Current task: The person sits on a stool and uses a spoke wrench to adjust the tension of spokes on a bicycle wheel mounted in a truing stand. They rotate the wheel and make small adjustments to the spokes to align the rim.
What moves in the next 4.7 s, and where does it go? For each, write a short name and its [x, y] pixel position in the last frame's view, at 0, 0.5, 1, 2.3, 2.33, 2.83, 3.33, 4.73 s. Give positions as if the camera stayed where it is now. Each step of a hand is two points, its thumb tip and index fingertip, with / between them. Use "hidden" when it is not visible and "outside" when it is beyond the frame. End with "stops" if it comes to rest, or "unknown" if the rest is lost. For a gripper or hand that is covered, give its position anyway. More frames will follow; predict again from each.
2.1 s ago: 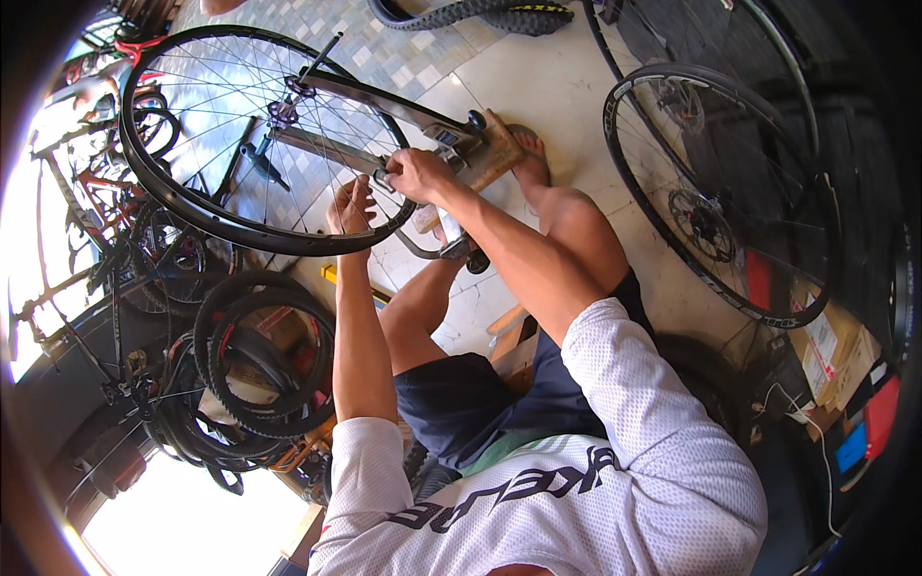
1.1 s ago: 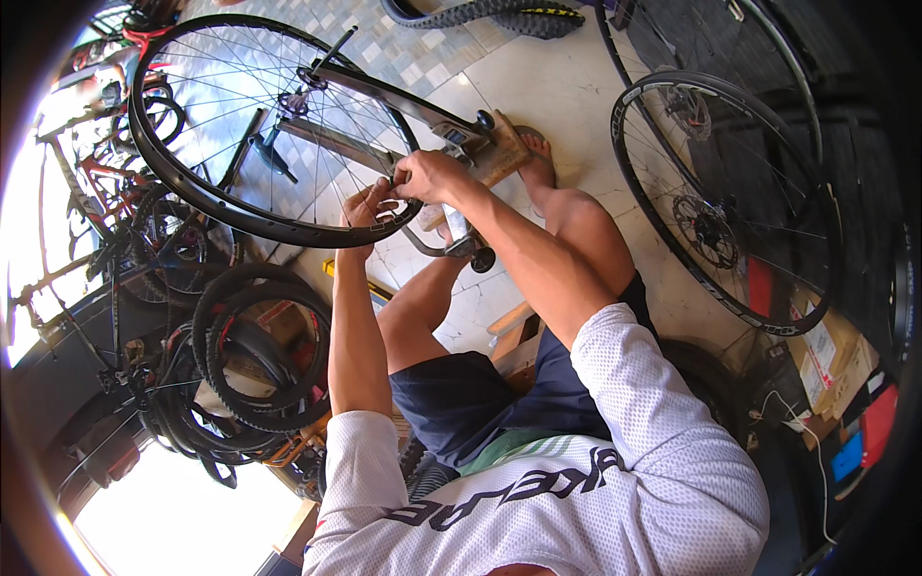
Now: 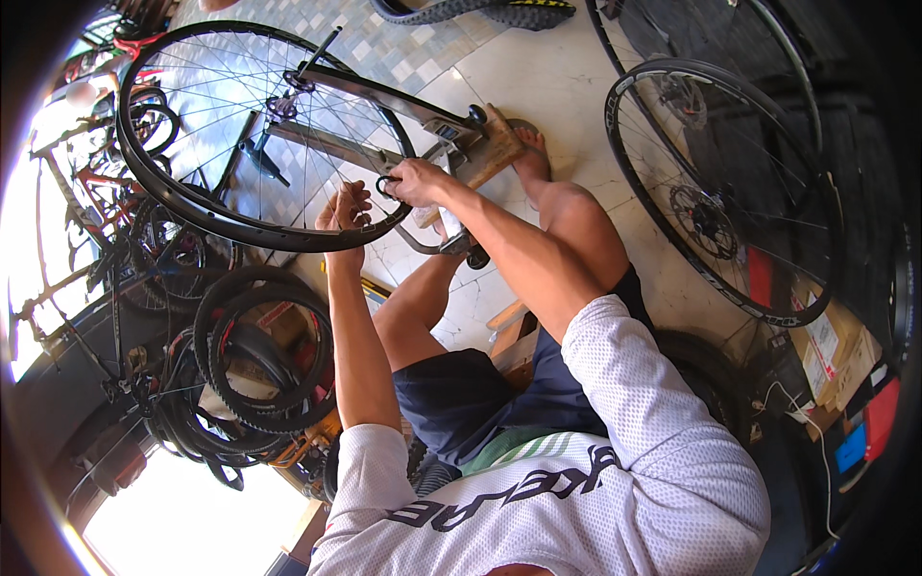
left hand: [346, 184]/[361, 186] [368, 184]/[369, 186] [375, 180]/[375, 181] [351, 184]/[362, 197] [353, 186]/[363, 195] [373, 179]/[375, 186] [372, 181]/[382, 185] [351, 190]/[357, 192]
right hand: [383, 189]/[394, 187] [384, 175]/[387, 166] [394, 176]/[388, 173] [384, 187]/[388, 183] [385, 185]/[390, 180] [386, 195]/[392, 184] [384, 199]/[389, 189] [388, 176]/[394, 168]

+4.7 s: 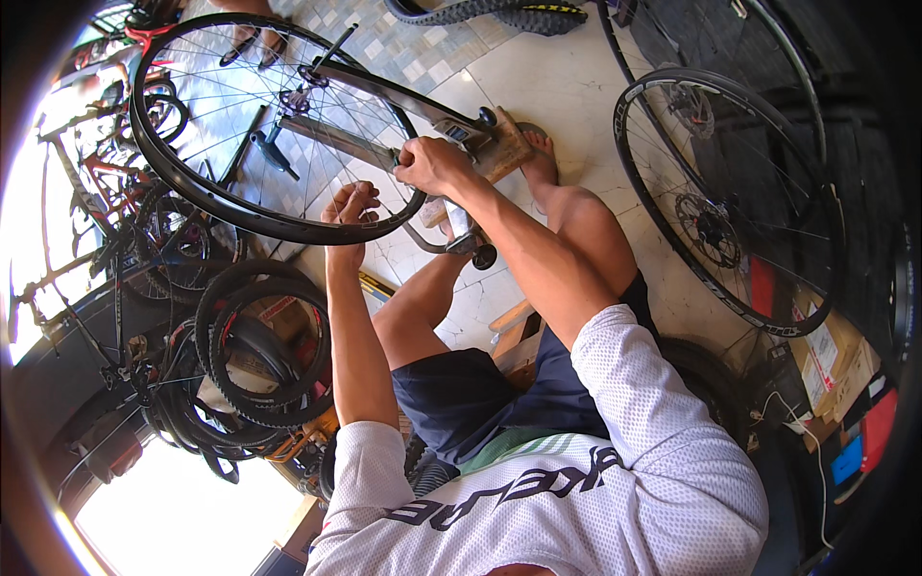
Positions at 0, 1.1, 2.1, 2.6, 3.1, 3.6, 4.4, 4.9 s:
small ring-shaped spoke wrench: [399, 163] [399, 159] [401, 165] [405, 168] [397, 177] stops
left hand: [362, 183]/[368, 186] [272, 179]/[285, 180] [335, 189]/[343, 192] [362, 183]/[372, 183] [389, 177]/[398, 182] [391, 167]/[381, 190] [383, 174]/[391, 173] [386, 179]/[398, 180]
right hand: [399, 171]/[405, 164] [399, 172]/[405, 162] [404, 176]/[409, 169] [407, 175]/[413, 168] [400, 187]/[405, 179] [403, 181]/[404, 176] [400, 189]/[405, 179] [398, 192]/[401, 182]

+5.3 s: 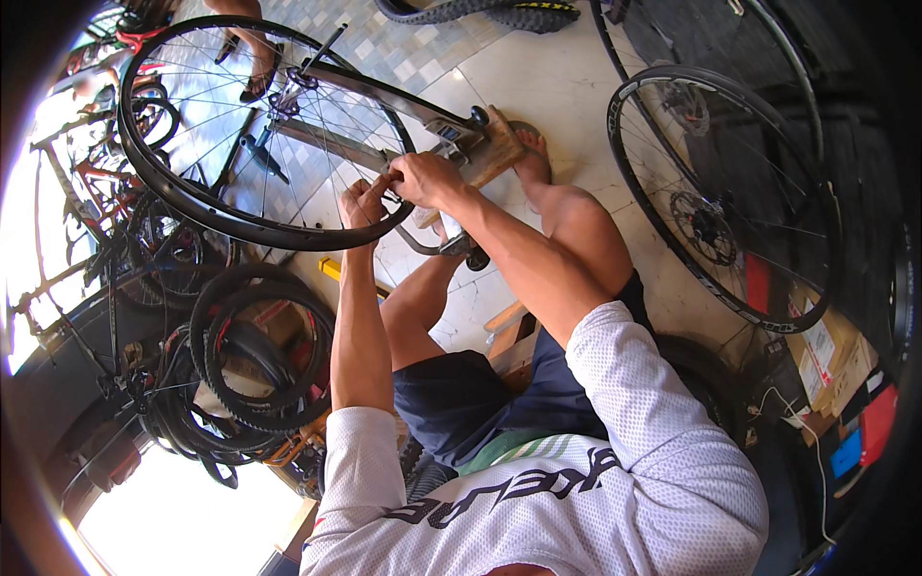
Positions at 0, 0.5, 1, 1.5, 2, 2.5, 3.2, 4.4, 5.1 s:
small ring-shaped spoke wrench: [390, 179] [388, 163] [389, 168] [393, 178] [384, 183] [389, 177] [387, 180] [390, 158] [392, 159]
left hand: [383, 175]/[373, 194] [338, 189]/[351, 192] [377, 179]/[379, 184] [378, 179]/[380, 184] [373, 180]/[386, 183] [376, 173]/[380, 198] [381, 178]/[386, 181] [363, 176]/[372, 178] [320, 179]/[326, 183]
right hand: [395, 184]/[396, 177] [389, 169]/[394, 165] [392, 178]/[400, 170] [392, 185]/[399, 178] [384, 195]/[392, 185] [389, 188]/[394, 179] [391, 190]/[397, 179] [396, 161]/[401, 156] [398, 166]/[403, 159]

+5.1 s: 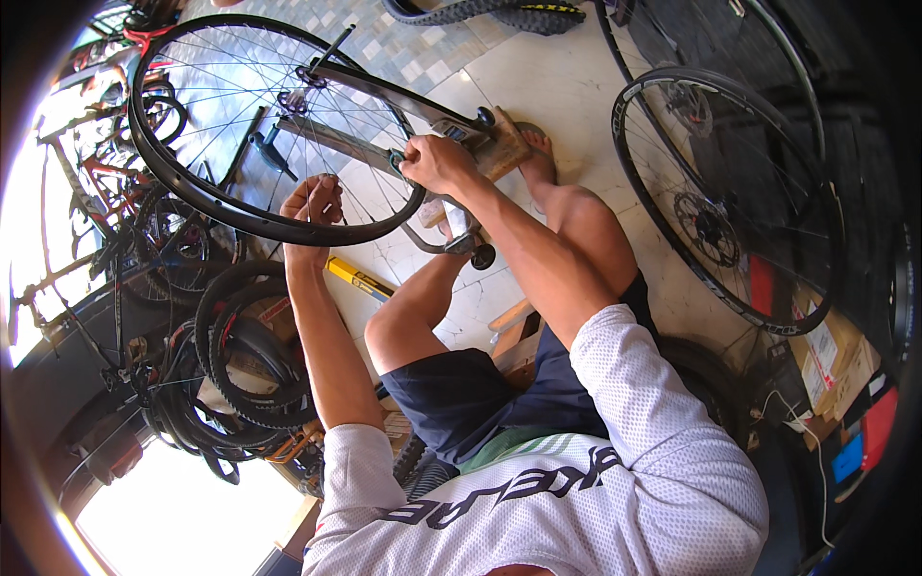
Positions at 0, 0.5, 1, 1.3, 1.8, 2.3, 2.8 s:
small ring-shaped spoke wrench: [398, 160] [395, 177] [397, 176] [398, 176] [386, 183] stops
left hand: [326, 178]/[333, 182] [375, 181]/[387, 185] [390, 175]/[390, 192] [391, 172]/[381, 193] [359, 174]/[375, 187] [362, 180]/[381, 192] [377, 180]/[379, 200]
right hand: [403, 166]/[408, 159] [395, 188]/[401, 179] [395, 187]/[403, 177] [396, 185]/[399, 181] [388, 194]/[395, 186] stops

